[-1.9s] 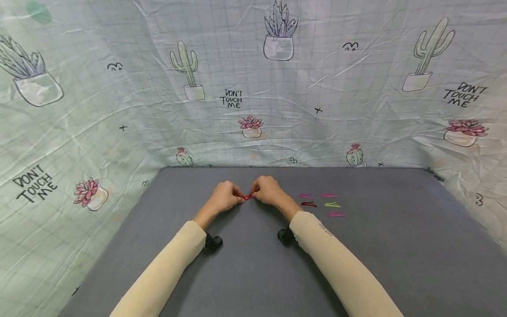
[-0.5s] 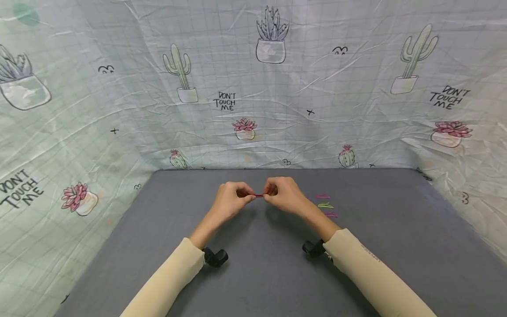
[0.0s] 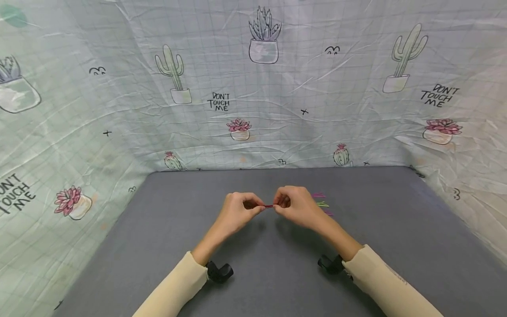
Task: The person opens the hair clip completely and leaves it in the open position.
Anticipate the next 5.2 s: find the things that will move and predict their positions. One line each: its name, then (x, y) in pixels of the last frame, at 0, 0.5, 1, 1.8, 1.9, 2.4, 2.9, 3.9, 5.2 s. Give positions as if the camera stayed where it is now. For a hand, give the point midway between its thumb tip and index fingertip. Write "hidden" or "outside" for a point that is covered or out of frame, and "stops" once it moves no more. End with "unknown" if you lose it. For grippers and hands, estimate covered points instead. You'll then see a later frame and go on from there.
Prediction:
red hair clip: (269, 206) (276, 213) (278, 216) (278, 221) stops
left hand: (264, 208) (271, 215) (272, 218) (273, 221) (273, 221) (272, 222) (271, 221) stops
right hand: (274, 208) (282, 215) (282, 219) stops

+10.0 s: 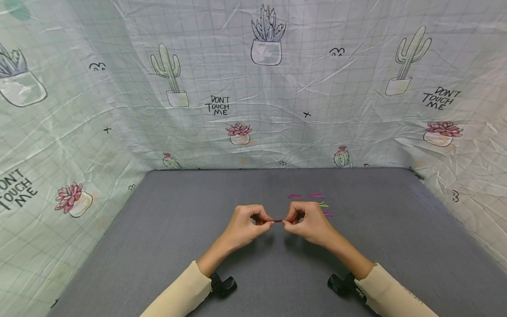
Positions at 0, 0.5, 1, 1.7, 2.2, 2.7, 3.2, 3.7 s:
red hair clip: (278, 221) (278, 220) (278, 219) (281, 214) (293, 203) (302, 203) (302, 212) hidden
left hand: (270, 225) (270, 224) (271, 222) (274, 216) (286, 204) (295, 202) (295, 213) unknown
right hand: (285, 225) (284, 225) (284, 224) (287, 218) (299, 207) (309, 206) (308, 216) unknown

